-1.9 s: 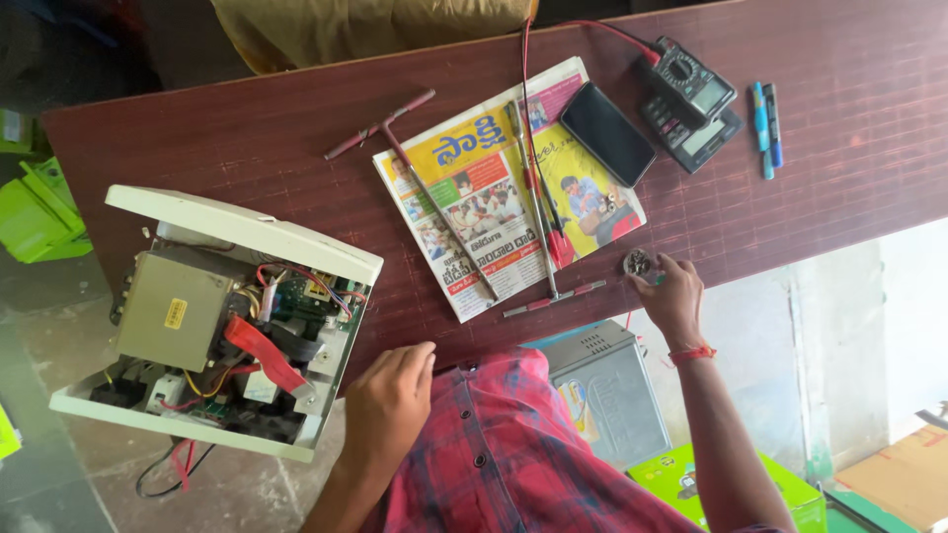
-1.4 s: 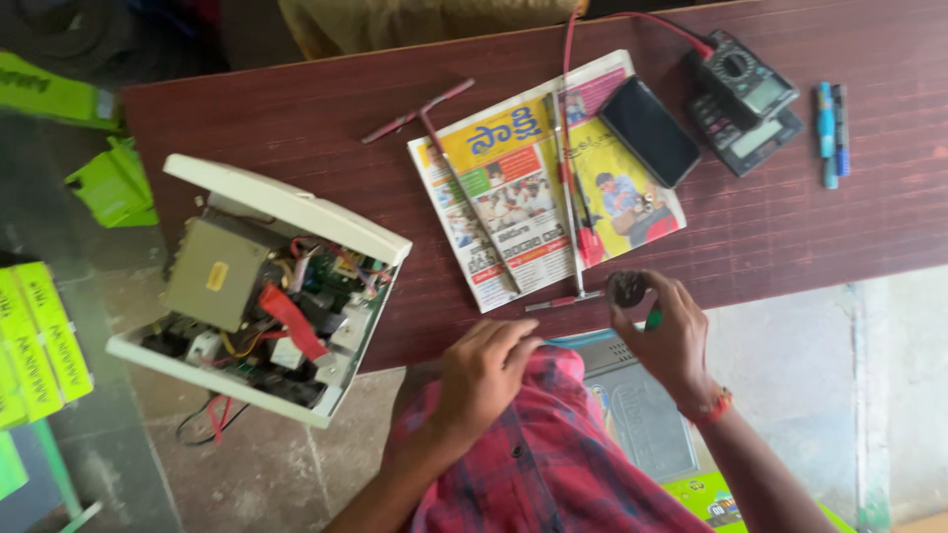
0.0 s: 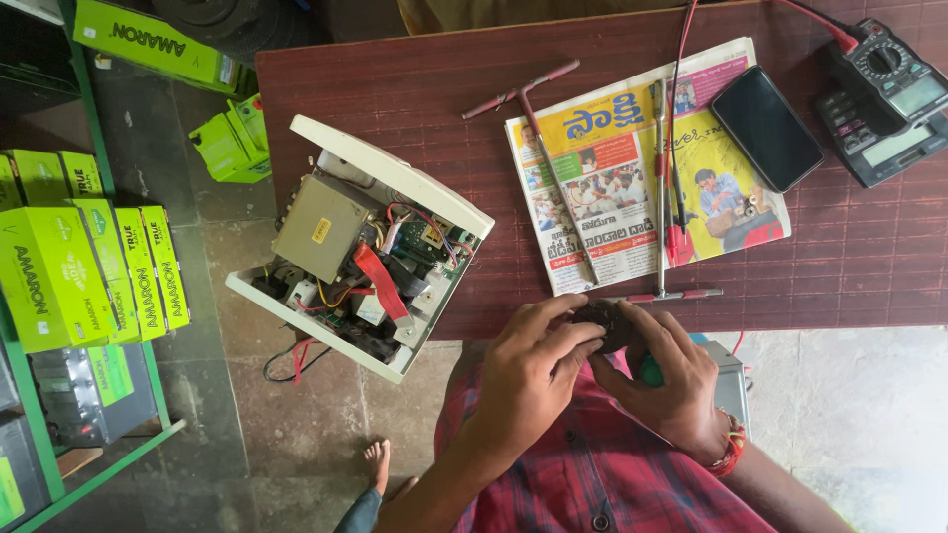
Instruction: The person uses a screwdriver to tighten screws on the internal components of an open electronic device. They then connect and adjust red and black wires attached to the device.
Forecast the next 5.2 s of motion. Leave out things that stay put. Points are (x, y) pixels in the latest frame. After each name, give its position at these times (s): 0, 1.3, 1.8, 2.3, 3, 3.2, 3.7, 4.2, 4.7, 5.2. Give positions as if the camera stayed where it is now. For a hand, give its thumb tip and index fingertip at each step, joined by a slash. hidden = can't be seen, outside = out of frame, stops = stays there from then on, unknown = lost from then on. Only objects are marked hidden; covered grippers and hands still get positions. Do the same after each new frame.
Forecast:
round magnetic screw holder: (601, 324) (611, 265) (610, 252) (615, 261) stops
green-handled screwdriver with yellow shaft: (649, 370) (637, 291) (645, 283) (710, 344) (651, 353) (718, 350) (673, 346) (663, 345) (631, 342) (549, 273)
left hand: (593, 345)/(595, 326) (533, 332)/(545, 332) (505, 319)/(514, 343) (544, 346)/(543, 342) (494, 329)/(503, 321) (489, 322)/(497, 314) (470, 338)/(471, 328) (465, 344)/(468, 330) (458, 338)/(461, 310) (402, 309)/(405, 299)
right hand: (600, 354)/(627, 300) (599, 283)/(622, 249) (620, 273)/(645, 246) (668, 309)/(671, 293) (595, 326)/(600, 315) (648, 335)/(642, 329) (633, 338)/(631, 336) (619, 334)/(624, 336) (587, 331)/(589, 325) (528, 268)/(524, 265)

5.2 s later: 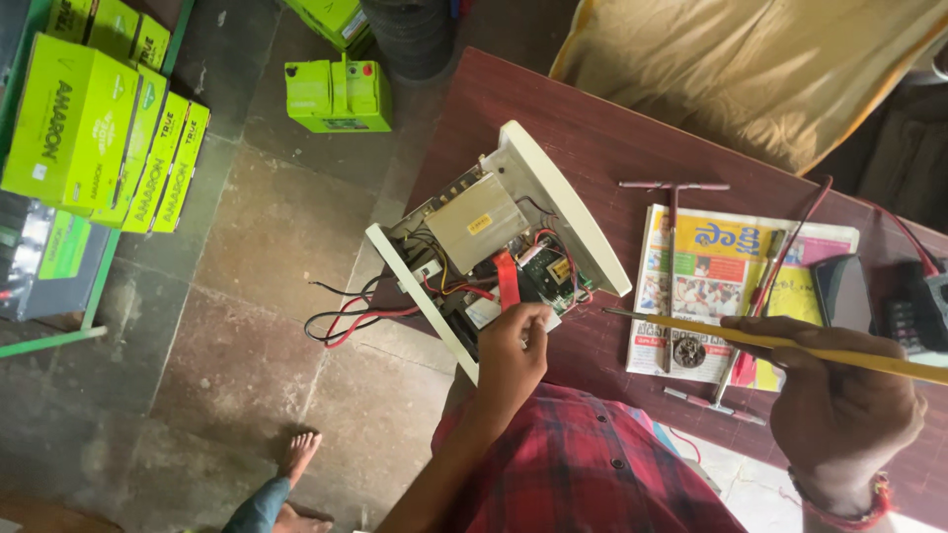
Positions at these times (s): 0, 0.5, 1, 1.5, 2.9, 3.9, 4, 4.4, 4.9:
green-handled screwdriver with yellow shaft: (829, 354) (776, 271) (724, 270) (677, 253) (642, 257) (613, 223) (613, 217) (622, 210) (613, 208)
left hand: (539, 320)/(546, 312) (558, 278)/(566, 252) (542, 281)/(542, 251) (539, 279)/(541, 248) (540, 280)/(547, 249) (599, 249)/(605, 215) (609, 243)/(608, 210) (609, 237)/(614, 209) (624, 251)/(617, 209)
right hand: (798, 341)/(801, 338) (748, 265)/(755, 264) (633, 250)/(640, 243) (598, 237)/(605, 234) (574, 249)/(588, 235) (590, 235)/(590, 227) (584, 237)/(587, 222) (582, 233)/(585, 215) (585, 238)/(584, 228)

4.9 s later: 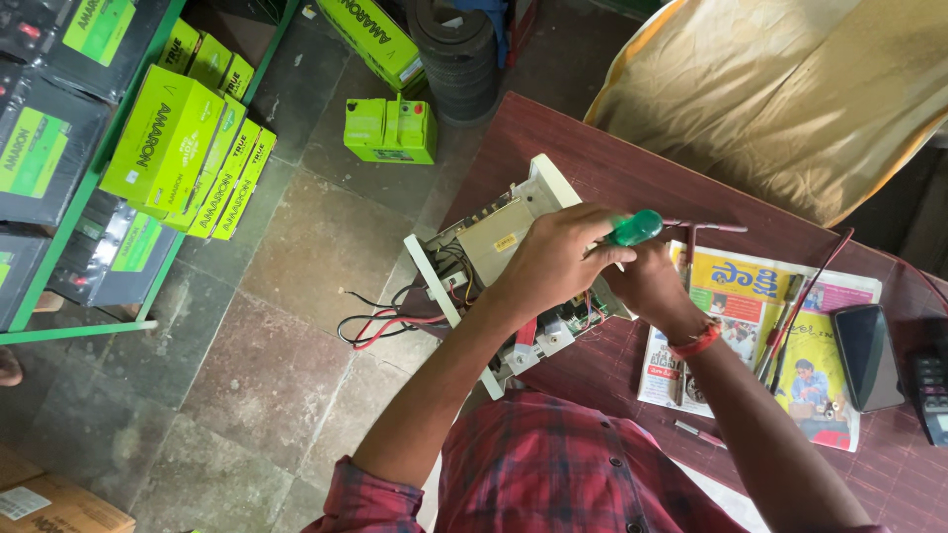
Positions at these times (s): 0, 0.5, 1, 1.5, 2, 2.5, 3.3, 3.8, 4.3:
green-handled screwdriver with yellow shaft: (631, 230) (609, 232) (600, 251) (605, 251) (600, 252) (609, 253) (618, 244) (604, 255) (601, 265)
left hand: (635, 259)/(632, 222) (645, 250)/(645, 211) (637, 256)/(657, 226) (656, 256)/(659, 218) (673, 270)/(679, 218) (677, 257)/(676, 218) (691, 253)/(686, 207) (675, 261)/(662, 229) (660, 269)/(662, 238)
right hand: (605, 260)/(605, 251) (597, 258)/(601, 252) (598, 258)/(582, 241) (601, 260)/(603, 246) (595, 269)/(592, 255) (605, 258)/(597, 241) (607, 267)/(593, 241) (597, 272)/(587, 252) (600, 266)/(583, 247)

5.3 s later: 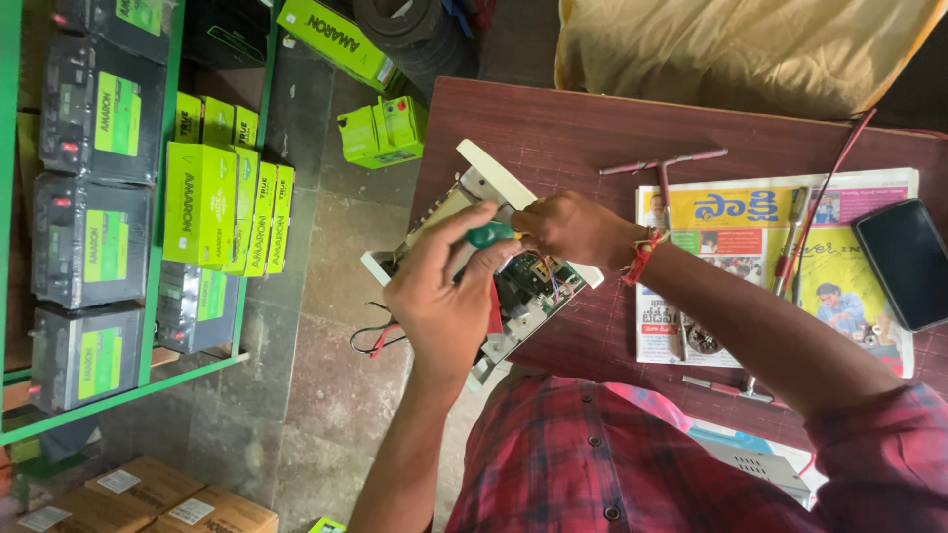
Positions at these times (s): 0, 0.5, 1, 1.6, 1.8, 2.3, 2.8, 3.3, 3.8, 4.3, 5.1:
green-handled screwdriver with yellow shaft: (492, 234) (501, 236) (502, 235) (501, 235) (504, 229) (510, 234) (517, 253) (516, 257) (526, 251) (526, 261) (525, 275)
left hand: (507, 237)/(488, 207) (525, 252)/(510, 219) (530, 260)/(506, 202) (531, 238)/(496, 202) (519, 236)/(491, 192) (528, 244)/(504, 202) (540, 269)/(525, 215) (520, 264)/(522, 249) (520, 249)/(519, 235) (531, 267)/(531, 249) (522, 278)/(528, 251)
right hand: (520, 248)/(523, 231) (525, 252)/(523, 234) (521, 248)/(532, 233) (528, 245)/(534, 229) (536, 240)/(526, 225) (528, 244)/(519, 214) (556, 274)/(513, 265) (535, 273)/(488, 268) (532, 266)/(485, 244) (536, 313)/(493, 289) (465, 282)/(454, 285)

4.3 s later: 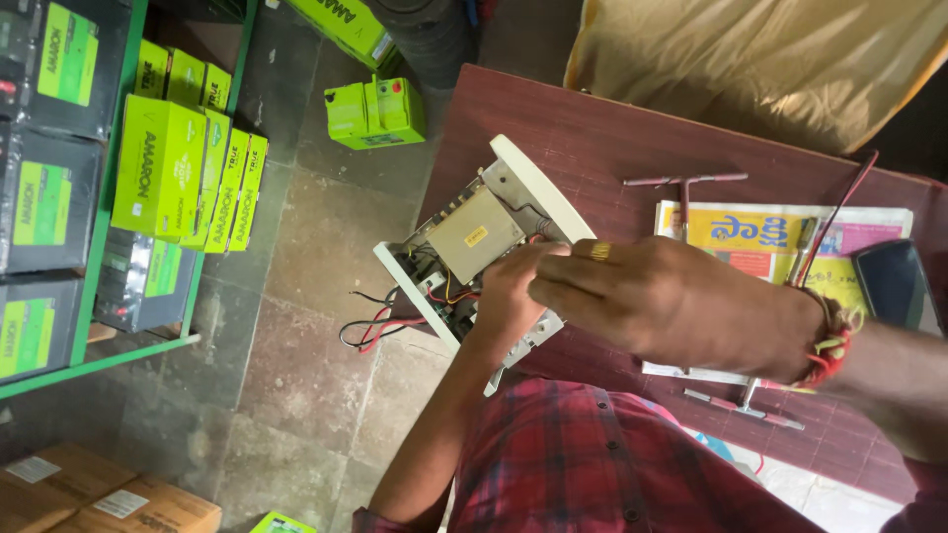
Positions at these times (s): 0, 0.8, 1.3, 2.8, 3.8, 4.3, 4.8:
green-handled screwdriver with yellow shaft: (570, 257) (571, 272) (592, 289) (780, 406) (774, 319) (748, 277) (748, 277)
left hand: (558, 264)/(562, 245) (547, 274)/(559, 247) (561, 286)/(561, 255) (516, 210)/(461, 178) (509, 200)/(463, 171) (504, 203)/(465, 173) (430, 282)/(419, 265)
right hand: (595, 311)/(555, 282) (514, 273)/(501, 275) (536, 299)/(533, 280) (772, 343)/(762, 317) (728, 208)/(752, 209) (713, 222)/(717, 212) (557, 290)/(569, 267)

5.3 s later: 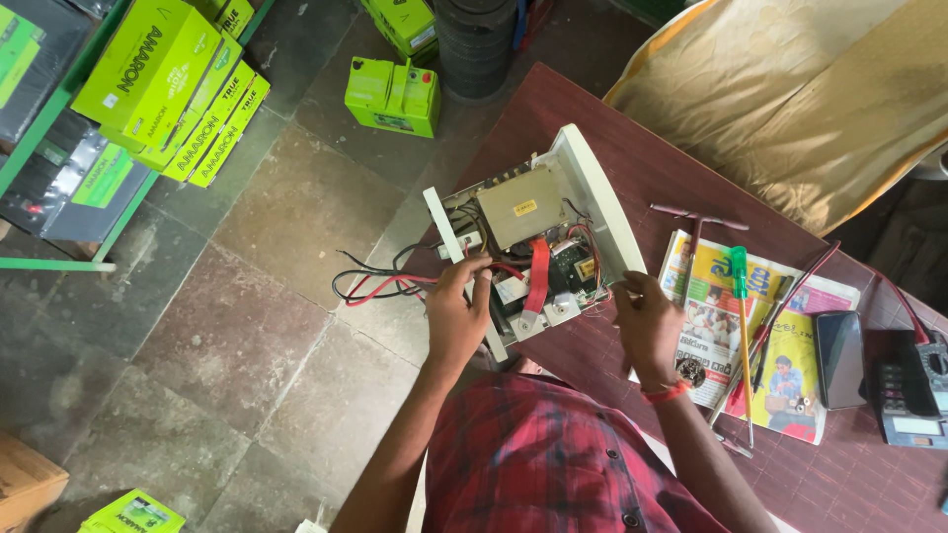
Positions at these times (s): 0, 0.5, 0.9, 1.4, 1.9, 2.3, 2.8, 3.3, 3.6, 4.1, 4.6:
left hand: (487, 270)/(486, 259) (490, 278)/(491, 266) (454, 284)/(453, 270) (398, 158)/(403, 148) (435, 148)/(441, 142) (541, 159)/(551, 145) (574, 191)/(579, 190) (566, 193)/(564, 186) (560, 181)/(565, 182) (564, 177)/(569, 173) (561, 183)/(553, 181)
right hand: (620, 283)/(628, 274) (611, 292)/(617, 283) (564, 213)/(576, 193) (548, 153)/(554, 170) (563, 172)/(574, 170) (571, 198)/(584, 193) (590, 213)/(587, 209) (597, 221)/(593, 220) (577, 213)/(582, 218) (577, 194)/(585, 191) (582, 186)/(592, 186)

